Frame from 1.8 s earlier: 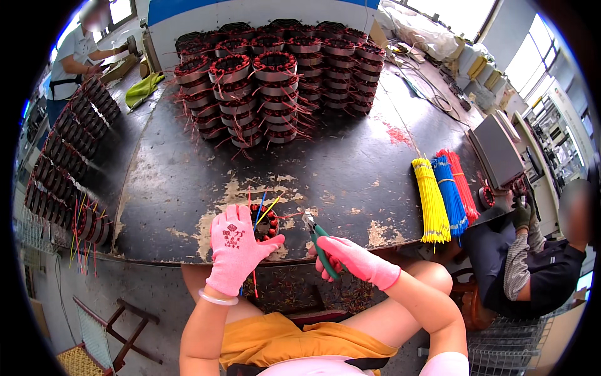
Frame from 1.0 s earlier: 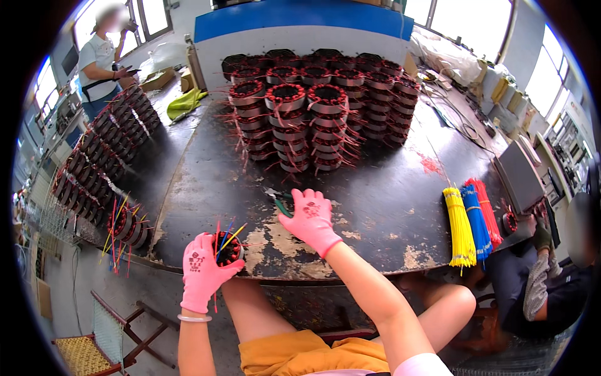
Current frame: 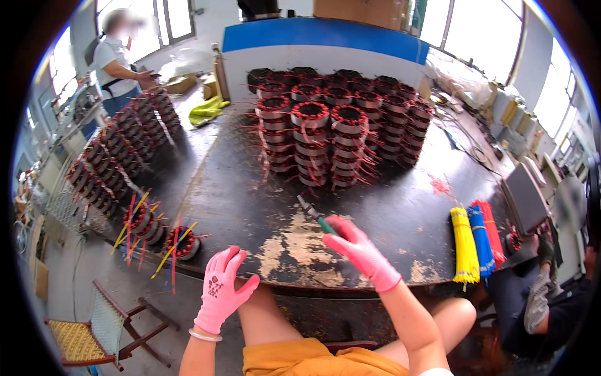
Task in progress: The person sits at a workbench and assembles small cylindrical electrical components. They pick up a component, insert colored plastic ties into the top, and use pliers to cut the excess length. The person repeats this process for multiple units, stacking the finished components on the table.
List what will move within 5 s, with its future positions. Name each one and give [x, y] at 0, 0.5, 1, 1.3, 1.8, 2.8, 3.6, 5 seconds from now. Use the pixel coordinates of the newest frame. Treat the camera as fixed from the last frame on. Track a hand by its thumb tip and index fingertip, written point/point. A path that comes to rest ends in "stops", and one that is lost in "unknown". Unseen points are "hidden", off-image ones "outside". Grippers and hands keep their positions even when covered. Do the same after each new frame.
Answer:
green-handled cutting pliers: [319, 218] [393, 213] [274, 245] [211, 232] [164, 254] [165, 272] [203, 270] [245, 236]
left hand: [251, 280]/[239, 253] [293, 292]/[287, 271] [277, 259]/[289, 262] [223, 246]/[232, 249] [173, 272]/[183, 288] [177, 293]/[189, 298] [202, 287]/[211, 310] [237, 250]/[240, 267]
right hand: [328, 238]/[329, 222] [398, 228]/[404, 205] [328, 301]/[328, 260] [354, 273]/[350, 244] [250, 278]/[244, 247] [265, 205]/[283, 183] [324, 218]/[334, 195] [412, 206]/[414, 186]

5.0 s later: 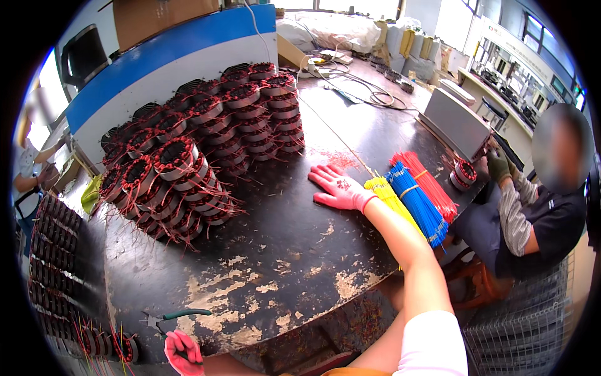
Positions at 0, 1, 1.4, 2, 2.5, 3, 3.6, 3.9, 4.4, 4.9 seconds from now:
green-handled cutting pliers: [160, 321] [160, 314] [161, 274] [150, 280] stops
red-wound motor stator with colored leads: [124, 348] [124, 348] [130, 340] [72, 340] [82, 337] stops
left hand: [163, 335]/[176, 348] [168, 334]/[169, 333] [149, 346]/[116, 331] [87, 343]/[60, 330] [88, 335]/[69, 324] [87, 333]/[69, 324] [88, 330]/[68, 322] [87, 329]/[68, 320] [85, 330]/[68, 322] [96, 336]/[68, 320]
right hand: [315, 200]/[310, 174] [191, 299]/[195, 296] [176, 264]/[180, 254] [175, 304]/[169, 287] [199, 324]/[188, 310] [206, 329]/[197, 317] stops

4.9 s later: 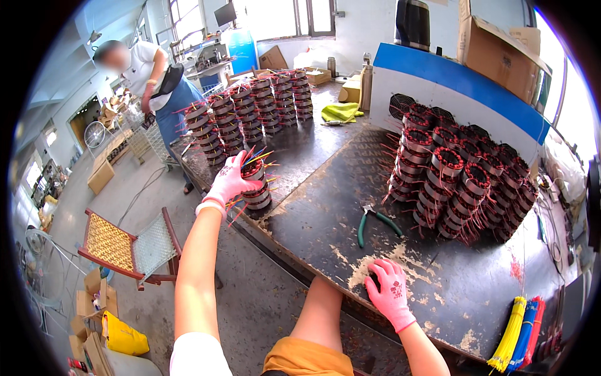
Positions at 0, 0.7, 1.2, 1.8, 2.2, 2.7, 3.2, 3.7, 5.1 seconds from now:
red-wound motor stator: [476, 178] [476, 178] [476, 178] [476, 178] [476, 178] [472, 176] [451, 249] [406, 293] [431, 319]
left hand: [259, 186]/[242, 150] [262, 189]/[244, 151] [258, 190]/[243, 151] [271, 172]/[249, 139] [388, 275]/[394, 256] [394, 290]/[399, 273] [389, 285]/[396, 262] [394, 310]/[401, 298] [422, 336]/[436, 332]

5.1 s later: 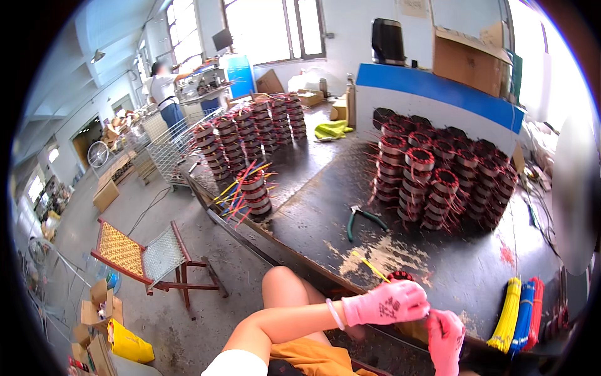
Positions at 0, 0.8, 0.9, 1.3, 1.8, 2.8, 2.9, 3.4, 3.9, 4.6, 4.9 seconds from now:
yellow lead wire: [376, 271] [386, 276] [384, 279] [388, 273] [383, 277] [379, 286] [377, 287] [383, 283] [384, 282] [374, 279] [379, 283]
left hand: [411, 310]/[423, 304] [406, 280]/[409, 274] [402, 281]/[406, 276] [406, 273]/[411, 269] [405, 279]/[410, 273] [413, 290]/[417, 281] [411, 288]/[414, 280] [409, 287]/[414, 279] [410, 288]/[413, 281] [405, 289]/[409, 284] [409, 291]/[411, 286]
right hand: [433, 316]/[433, 314] [406, 309]/[410, 309] [405, 312]/[410, 310] [409, 285]/[407, 291] [408, 286]/[405, 291] [413, 288]/[410, 287] [412, 287]/[410, 288] [423, 292]/[421, 293] [422, 299]/[425, 294] [419, 291]/[420, 287] [421, 288]/[421, 285]

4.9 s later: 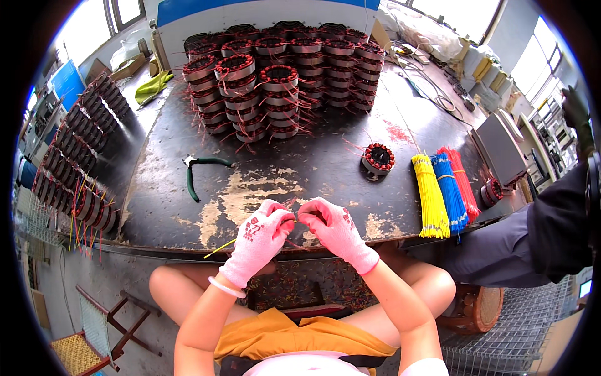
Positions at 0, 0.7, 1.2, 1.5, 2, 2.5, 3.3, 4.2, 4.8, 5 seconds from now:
left hand: [291, 226]/[290, 219] [292, 232]/[291, 225] [295, 233]/[293, 228] [295, 234]/[293, 227] [294, 236]/[294, 229] [293, 236]/[293, 229] [294, 238]/[295, 232] [294, 238]/[296, 233] [288, 238]/[289, 229] [274, 227]/[277, 216]
right hand: [303, 217]/[302, 213] [303, 233]/[302, 213] [307, 234]/[306, 224] [302, 228]/[304, 227] [308, 233]/[307, 236] [304, 230]/[312, 217] [303, 240]/[308, 233] [311, 244]/[310, 230] [298, 236]/[303, 242] [295, 233]/[305, 242]

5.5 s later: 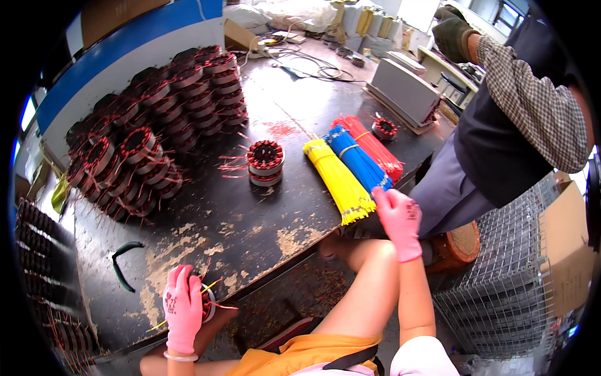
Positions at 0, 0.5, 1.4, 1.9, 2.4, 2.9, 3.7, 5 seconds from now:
blue lead wire: hidden [352, 192] [183, 296] [178, 298] [188, 297] stops
left hand: [194, 282]/[189, 270] [201, 283]/[185, 266] [206, 281]/[203, 271] [211, 283]/[208, 275] [222, 285]/[217, 278] [225, 283]/[221, 277] [223, 284]/[220, 278] [221, 288]/[221, 279]
right hand: [369, 195]/[379, 209] [363, 232]/[364, 241] [223, 277]/[221, 272] [222, 276]/[216, 270] [222, 270]/[220, 265] [236, 278]/[223, 267] [230, 277]/[231, 271] [233, 281]/[237, 283]

